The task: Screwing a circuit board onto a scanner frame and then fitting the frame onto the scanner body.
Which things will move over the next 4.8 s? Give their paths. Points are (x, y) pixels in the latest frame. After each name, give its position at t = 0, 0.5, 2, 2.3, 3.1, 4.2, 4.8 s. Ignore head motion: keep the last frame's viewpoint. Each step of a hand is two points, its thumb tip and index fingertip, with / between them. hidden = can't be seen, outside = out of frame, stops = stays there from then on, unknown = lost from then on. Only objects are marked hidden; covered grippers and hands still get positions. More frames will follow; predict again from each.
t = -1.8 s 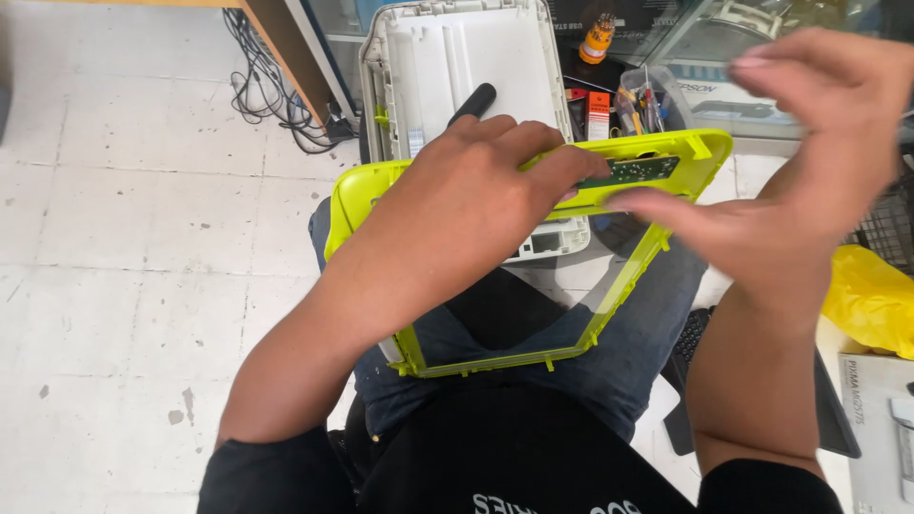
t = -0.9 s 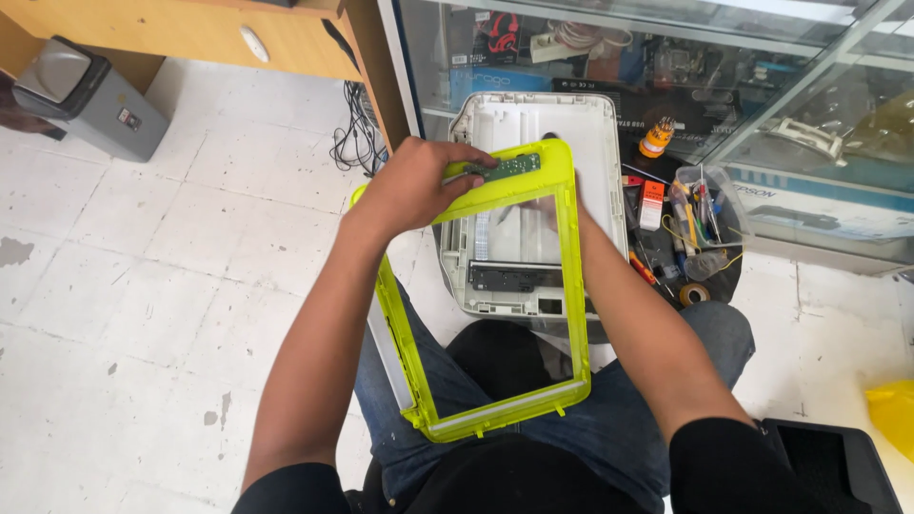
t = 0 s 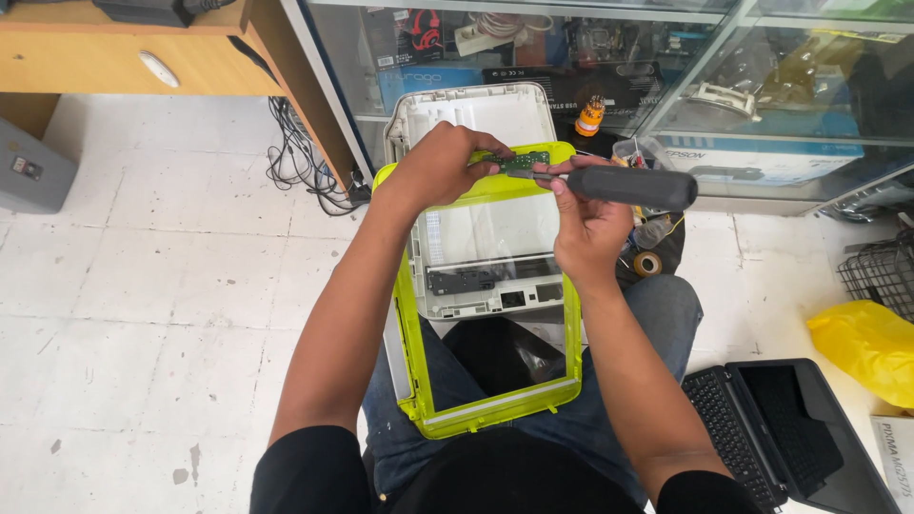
large black-handled screwdriver: (607, 183) (611, 181) (602, 198) (597, 205) (576, 201) (587, 203) (583, 205)
right hand: (554, 179)/(569, 161) (560, 178)/(573, 163) (555, 186)/(570, 174) (550, 190)/(567, 177) (527, 185)/(552, 178) (539, 188)/(551, 180) (538, 188)/(551, 181)

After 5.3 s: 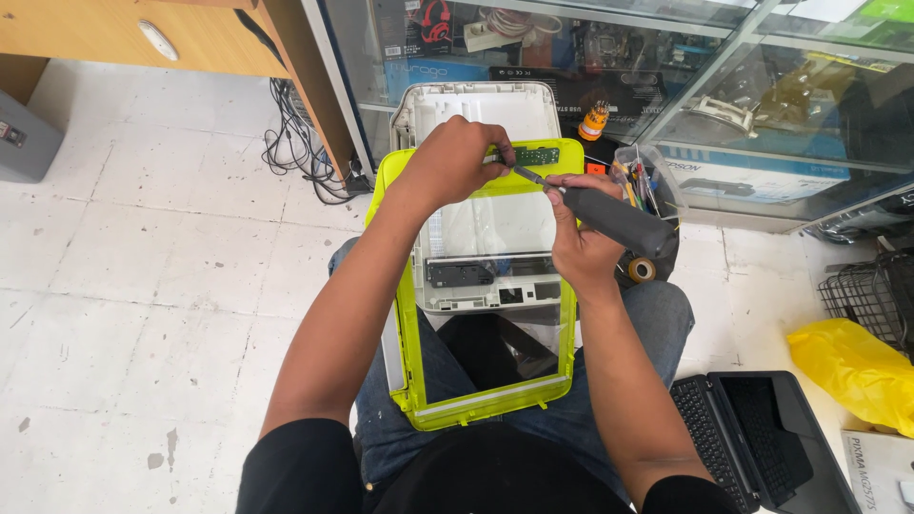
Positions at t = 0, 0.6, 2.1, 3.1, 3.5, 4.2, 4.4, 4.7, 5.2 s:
large black-handled screwdriver: (597, 210) (595, 214) (574, 205) (587, 206) (581, 207) (580, 210) (573, 210) (573, 202) (550, 213)
right hand: (555, 189)/(568, 182) (550, 192)/(563, 187) (533, 177)/(557, 176) (554, 182)/(566, 180) (550, 183)/(562, 181) (551, 184)/(563, 182) (545, 184)/(560, 182) (542, 179)/(563, 177) (535, 180)/(555, 165)

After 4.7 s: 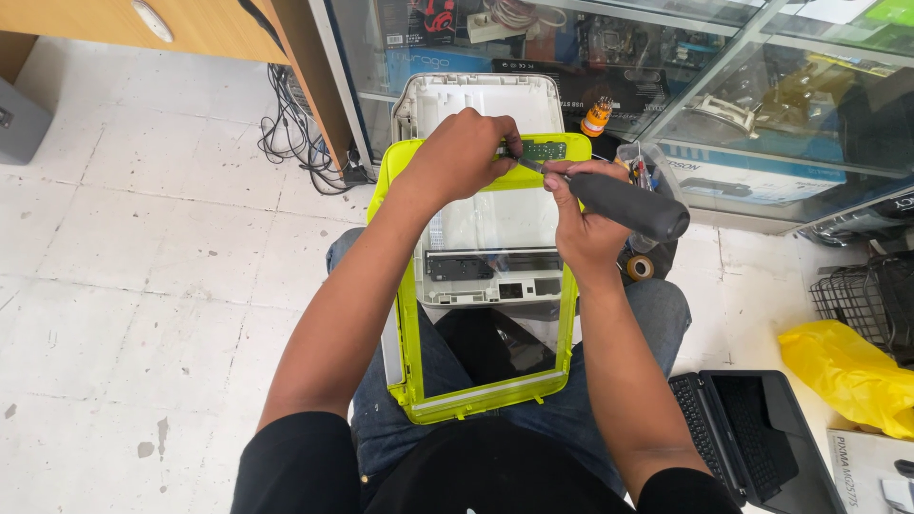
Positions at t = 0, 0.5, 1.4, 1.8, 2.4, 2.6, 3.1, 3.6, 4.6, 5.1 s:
lime green scanner frame: (484, 278) (481, 279) (484, 279) (478, 274) (483, 259) (471, 262) (482, 261) (492, 266) (512, 261) (532, 246)
small green circuit board: (540, 150) (539, 150) (543, 150) (534, 149) (503, 143) (485, 149) (496, 149) (524, 150) (571, 166) (543, 151)
large black-handled screwdriver: (607, 196) (593, 202) (613, 204) (707, 213) (570, 164) (560, 180) stops
small red and yellow screwdriver: hidden hidden hidden (594, 246) (594, 246) (594, 246) (582, 236) (645, 227) (661, 213) (717, 244)
left hand: (506, 168)/(512, 150) (506, 168)/(512, 152) (509, 170)/(513, 152) (506, 169)/(507, 158) (474, 167)/(477, 152) (459, 175)/(456, 159) (469, 175)/(469, 158) (495, 172)/(497, 160) (531, 194)/(540, 180) (511, 172)/(514, 160)
right hand: (550, 174)/(571, 173) (543, 175)/(564, 160) (547, 171)/(582, 182) (635, 172)/(662, 187) (548, 194)/(556, 188) (541, 204)/(550, 196) (580, 241)/(586, 230) (644, 235)/(645, 217) (664, 225)/(685, 197) (719, 231)/(712, 221)

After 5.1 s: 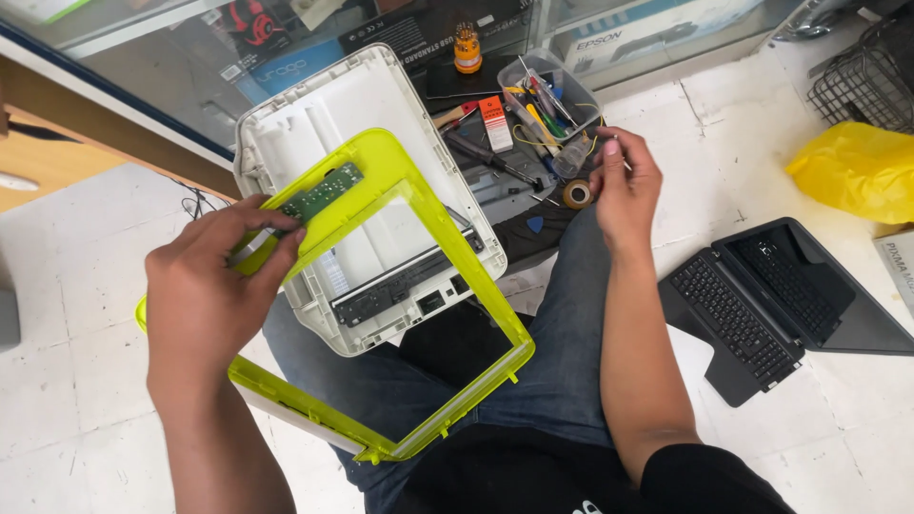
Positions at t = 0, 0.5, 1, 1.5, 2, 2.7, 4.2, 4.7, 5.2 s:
lime green scanner frame: (364, 300) (364, 276) (352, 271) (339, 272) (334, 271) (338, 279) (343, 302) stops
small green circuit board: (320, 194) (341, 183) (343, 179) (338, 179) (337, 177) (338, 179) stops
small red and yellow screwdriver: (617, 154) (596, 171) (551, 180) (561, 182) (571, 189) (578, 190) (580, 214) (581, 218) (621, 486)
left hand: (294, 237)/(287, 225) (314, 220)/(307, 212) (316, 214)/(308, 207) (312, 214)/(306, 207) (311, 210)/(304, 205) (310, 215)/(305, 208) (315, 226)/(306, 214) stops
right hand: (610, 142)/(599, 132) (574, 158)/(576, 154) (536, 175)/(533, 173) (561, 157)/(555, 156) (572, 156)/(572, 155) (585, 163)/(587, 158) (584, 185)/(585, 185) (584, 184)/(579, 181) outside

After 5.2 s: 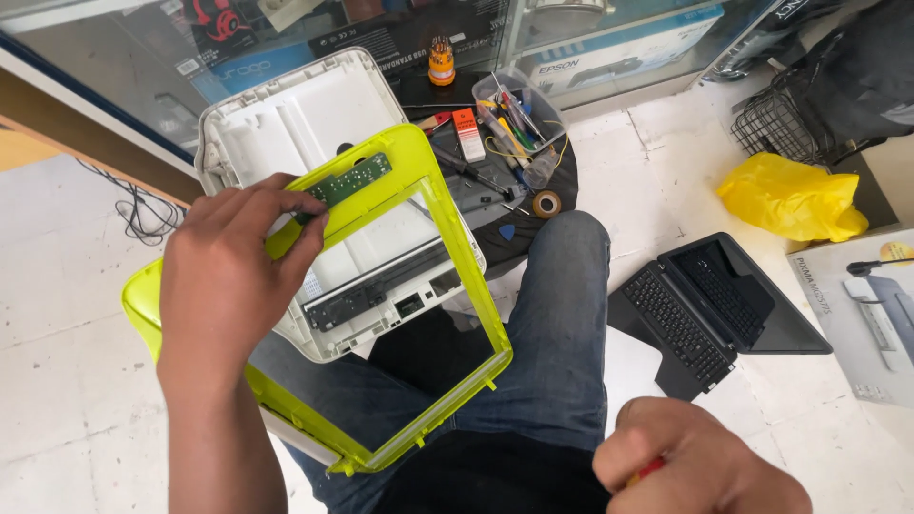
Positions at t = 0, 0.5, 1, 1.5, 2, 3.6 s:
lime green scanner frame: (343, 303) (345, 300) (345, 295) (340, 305) (337, 319) (338, 345)
small green circuit board: (347, 181) (348, 189) (346, 188) (353, 189) (350, 195) (356, 203)
small red and yellow screwdriver: (647, 470) (631, 487) (621, 498) (499, 202) hidden hidden
left hand: (315, 222)/(311, 209) (316, 224)/(308, 223) (316, 223)/(305, 222) (322, 228)/(315, 220) (322, 237)/(312, 227) (330, 247)/(318, 234)
right hand: outside outside (722, 495)/(740, 494) (488, 207)/(493, 200) (517, 204)/(518, 203) unknown

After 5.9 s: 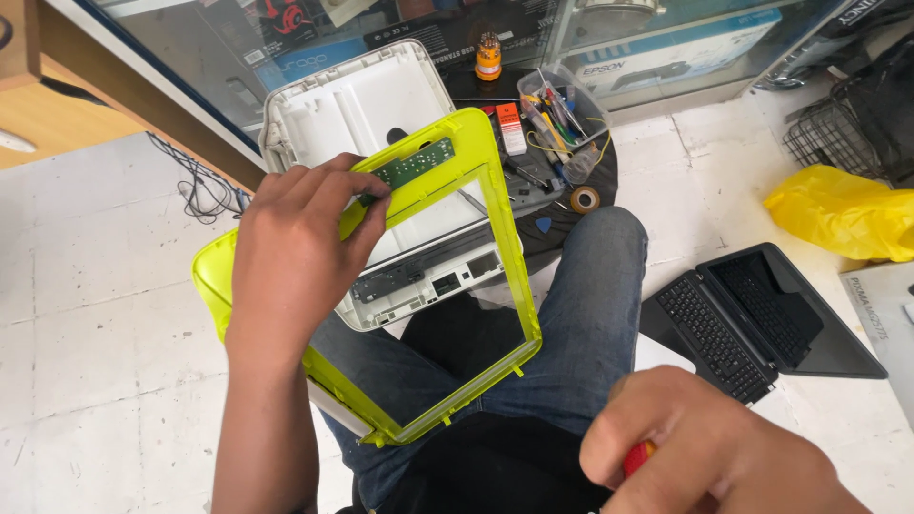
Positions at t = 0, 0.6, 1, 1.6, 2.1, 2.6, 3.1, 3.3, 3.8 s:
lime green scanner frame: (393, 278) (391, 278) (386, 296) (391, 305) stops
small red and yellow screwdriver: (638, 457) (642, 459) (496, 246) (425, 240) (422, 241) (424, 239) (443, 236) (456, 223) (452, 223)
left hand: (382, 204)/(375, 192) (384, 204)/(376, 191) (389, 203)/(380, 188) (389, 192)/(379, 176) (389, 191)/(383, 170) (389, 193)/(382, 175) (383, 193)/(375, 177) (387, 194)/(379, 179) (390, 196)/(381, 183)
right hand: outside outside (501, 209)/(491, 202) (413, 234)/(403, 231) (408, 237)/(397, 232) (400, 242)/(403, 219) (431, 235)/(431, 211) (433, 224)/(442, 196) (426, 226)/(452, 198)

